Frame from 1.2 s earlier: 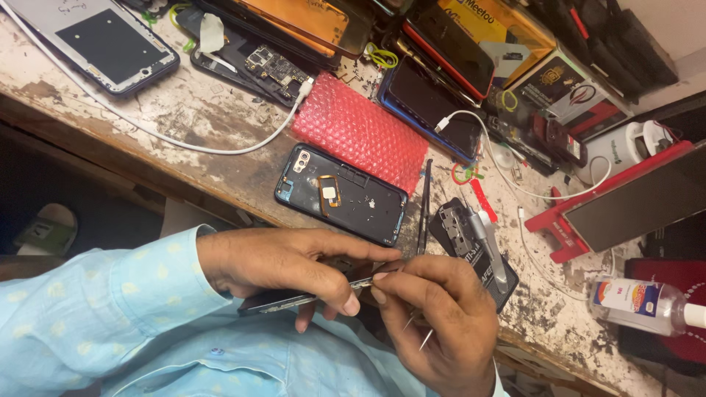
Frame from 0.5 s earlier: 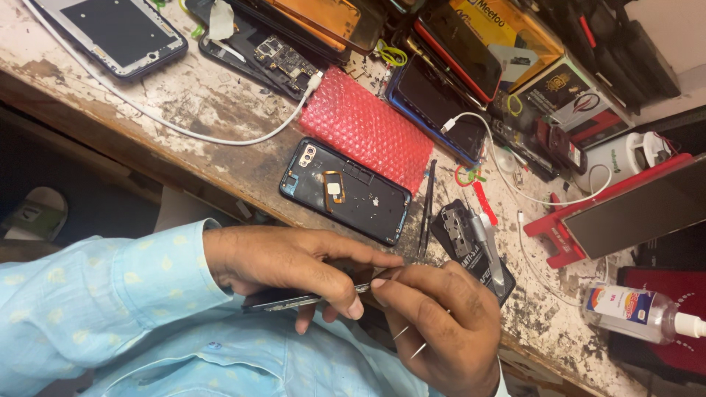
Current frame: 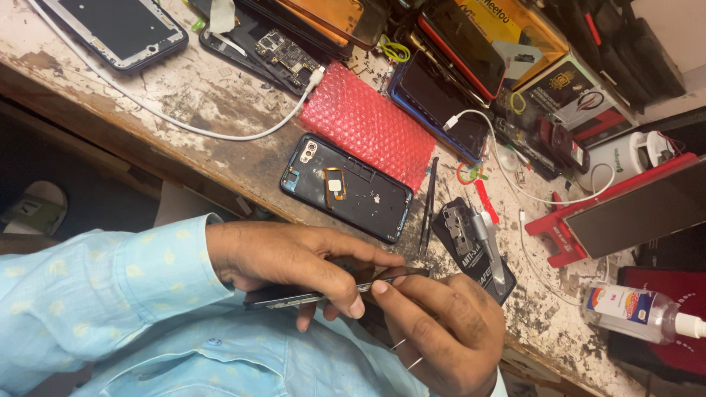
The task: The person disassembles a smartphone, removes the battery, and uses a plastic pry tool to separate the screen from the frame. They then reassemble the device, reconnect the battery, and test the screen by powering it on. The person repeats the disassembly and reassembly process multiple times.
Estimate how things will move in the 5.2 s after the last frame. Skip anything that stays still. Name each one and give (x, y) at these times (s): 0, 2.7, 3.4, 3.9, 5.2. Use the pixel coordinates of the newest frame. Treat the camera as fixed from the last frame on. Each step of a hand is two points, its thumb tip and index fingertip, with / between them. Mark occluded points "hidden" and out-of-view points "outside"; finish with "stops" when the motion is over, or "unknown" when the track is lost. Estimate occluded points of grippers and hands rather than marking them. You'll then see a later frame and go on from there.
opened smartphone with exposed battery: (331, 291) (376, 182) (264, 174) (225, 180) (296, 233)
silver metal tweezers: (408, 352) hidden hidden hidden (482, 193)
right hand: (385, 298)/(382, 285) (374, 167)/(417, 119) (473, 205)/(486, 186) (464, 199)/(459, 176) (324, 207)/(335, 165)

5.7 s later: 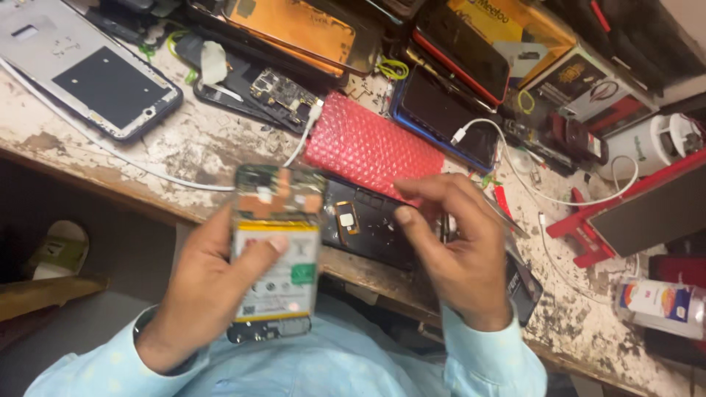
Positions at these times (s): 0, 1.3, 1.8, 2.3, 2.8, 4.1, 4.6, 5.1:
opened smartphone with exposed battery: (276, 256) (278, 265) (304, 271) (321, 268) (341, 284) (342, 308) (341, 305) (344, 303)
fingerprint sensor with orange flex cable: (346, 219) (358, 220) (350, 237) (341, 257) (369, 248) (362, 279) (363, 279) (368, 276)
left hand: (281, 248)/(292, 216) (280, 254)/(295, 214) (312, 261)/(305, 212) (330, 262)/(332, 262) (356, 290)/(318, 182) (336, 281)/(360, 219) (339, 279)/(366, 227) (337, 273)/(365, 222)
right hand: (389, 219)/(393, 187) (371, 225)/(370, 216) (394, 235)/(404, 230) (367, 266)/(370, 253) (381, 264)/(383, 243) (378, 287)/(372, 268) (381, 288)/(374, 269) (376, 270)/(391, 239)

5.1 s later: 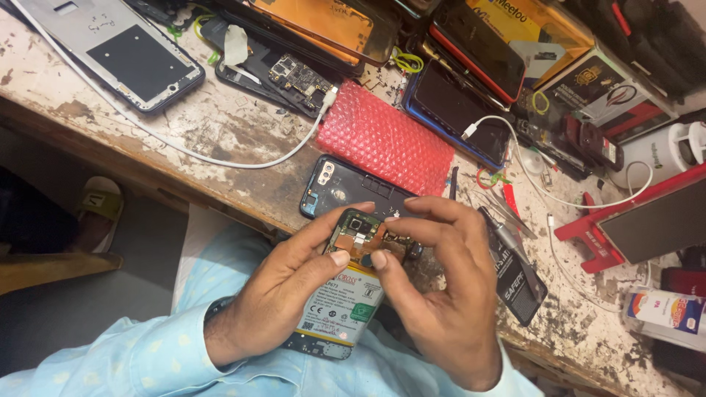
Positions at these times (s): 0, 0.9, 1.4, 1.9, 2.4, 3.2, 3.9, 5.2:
left hand: (341, 256)/(372, 209) (348, 262)/(376, 209) (345, 260)/(367, 203) (352, 270)/(372, 201) (351, 271)/(371, 204) (345, 273)/(373, 217) (345, 264)/(369, 209) (337, 236)/(376, 206)
right hand: (379, 255)/(396, 225) (368, 263)/(387, 217) (366, 266)/(384, 219) (374, 269)/(394, 221) (372, 269)/(392, 223) (362, 278)/(387, 222) (368, 272)/(394, 216) (379, 261)/(398, 210)

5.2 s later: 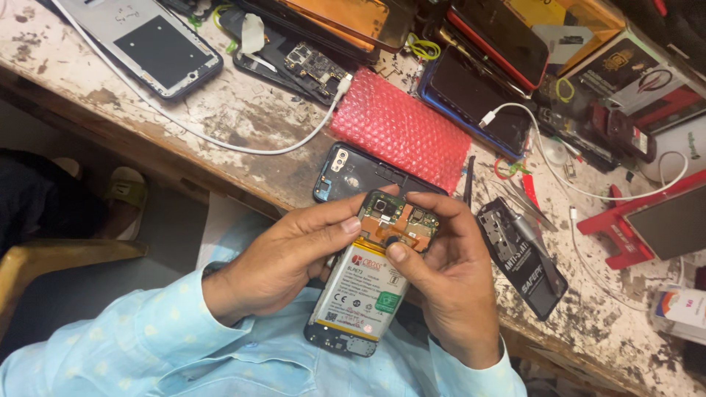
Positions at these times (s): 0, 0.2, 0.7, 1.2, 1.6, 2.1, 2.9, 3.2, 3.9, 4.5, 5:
opened smartphone with exposed battery: (372, 273) (372, 279) (374, 285) (370, 292) (370, 247) (264, 161) (303, 179) (309, 183) (267, 173) (275, 171) (277, 175)
fingerprint sensor with orange flex cable: (390, 239) (391, 246) (395, 245) (392, 250) (388, 206) (273, 104) (311, 140) (317, 143) (278, 123) (283, 123) (285, 127)
left hand: (350, 222)/(389, 194) (349, 226)/(391, 203) (337, 241)/(384, 218) (337, 258)/(382, 218) (357, 247)/(374, 173) (260, 150)/(267, 82) (295, 174)/(292, 92) (298, 175)/(296, 94) (258, 156)/(284, 97) (265, 155)/(287, 93) (267, 158)/(287, 92)
right hand: (392, 249)/(412, 199) (393, 254)/(413, 204) (399, 253)/(413, 202) (395, 256)/(412, 204) (389, 221)/(422, 159) (463, 217)/(474, 196) (407, 221)/(411, 209) (405, 196)/(407, 181) (489, 219)/(491, 205) (424, 219)/(437, 195) (426, 207)/(432, 201)

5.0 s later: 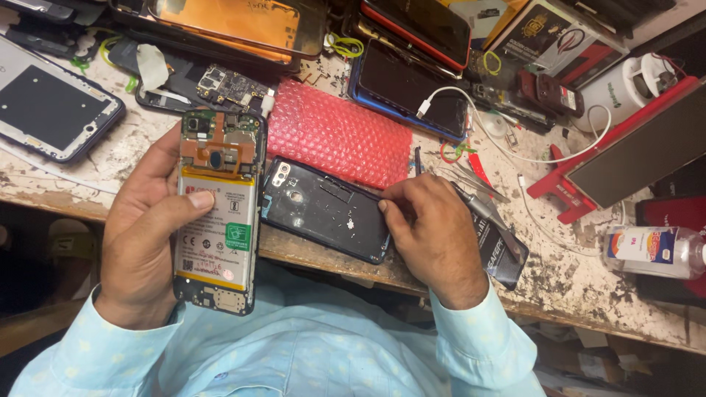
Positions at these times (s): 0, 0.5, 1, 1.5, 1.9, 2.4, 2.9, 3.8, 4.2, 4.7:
opened smartphone with exposed battery: (219, 212) (252, 212) (232, 208) (225, 206) (222, 205) (218, 204) (254, 233) (247, 217) (228, 214) (344, 180)
fingerprint sensor with orange flex cable: (215, 160) (254, 167) (227, 158) (218, 153) (216, 152) (212, 150) (264, 173) (244, 165) (221, 163) (294, 159)
left hand: (202, 198)/(209, 120) (237, 205)/(220, 123) (217, 199)/(210, 118) (209, 195)/(206, 115) (207, 194)/(202, 118) (203, 192)/(206, 116) (238, 207)/(248, 137) (234, 205)/(217, 129) (217, 202)/(191, 127) (354, 205)/(312, 86)
right hand: (384, 205)/(389, 197) (391, 210)/(392, 197) (357, 259)/(381, 186) (359, 261)/(377, 186) (357, 265)/(378, 186) (358, 266)/(376, 185) (357, 266)/(377, 184) (363, 255)/(384, 203) (387, 248)/(395, 226) (302, 291)/(373, 178)

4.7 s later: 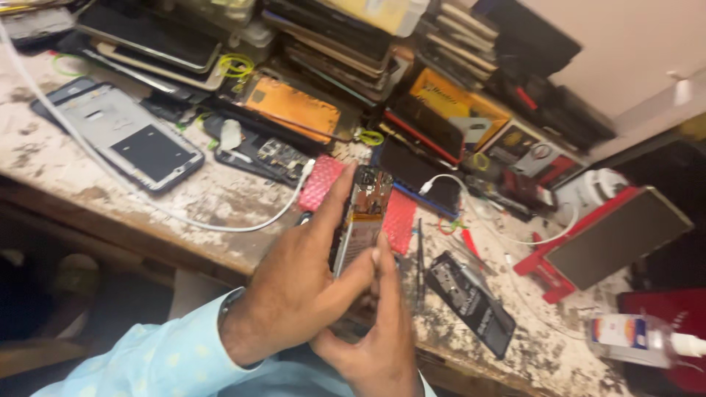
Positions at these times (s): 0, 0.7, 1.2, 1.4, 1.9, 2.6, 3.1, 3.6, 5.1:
opened smartphone with exposed battery: (360, 234) (390, 235) (302, 228) (282, 223) (259, 201) (270, 210) stops
fingerprint sensor with orange flex cable: (321, 213) (406, 218) (327, 201) (294, 194) (212, 175) (220, 182) stops
left hand: (367, 252)/(346, 160) (383, 281)/(378, 202) (288, 235)/(295, 192) (264, 231)/(275, 188) (246, 217)/(249, 174) (252, 223)/(258, 177) stops
right hand: (308, 332)/(381, 238) (353, 326)/(381, 244) (465, 282)/(507, 230) (459, 247)/(462, 227) (362, 156)/(347, 143) (360, 150)/(345, 142) (345, 153)/(343, 148) (347, 149)/(350, 139) (365, 144)/(368, 135)

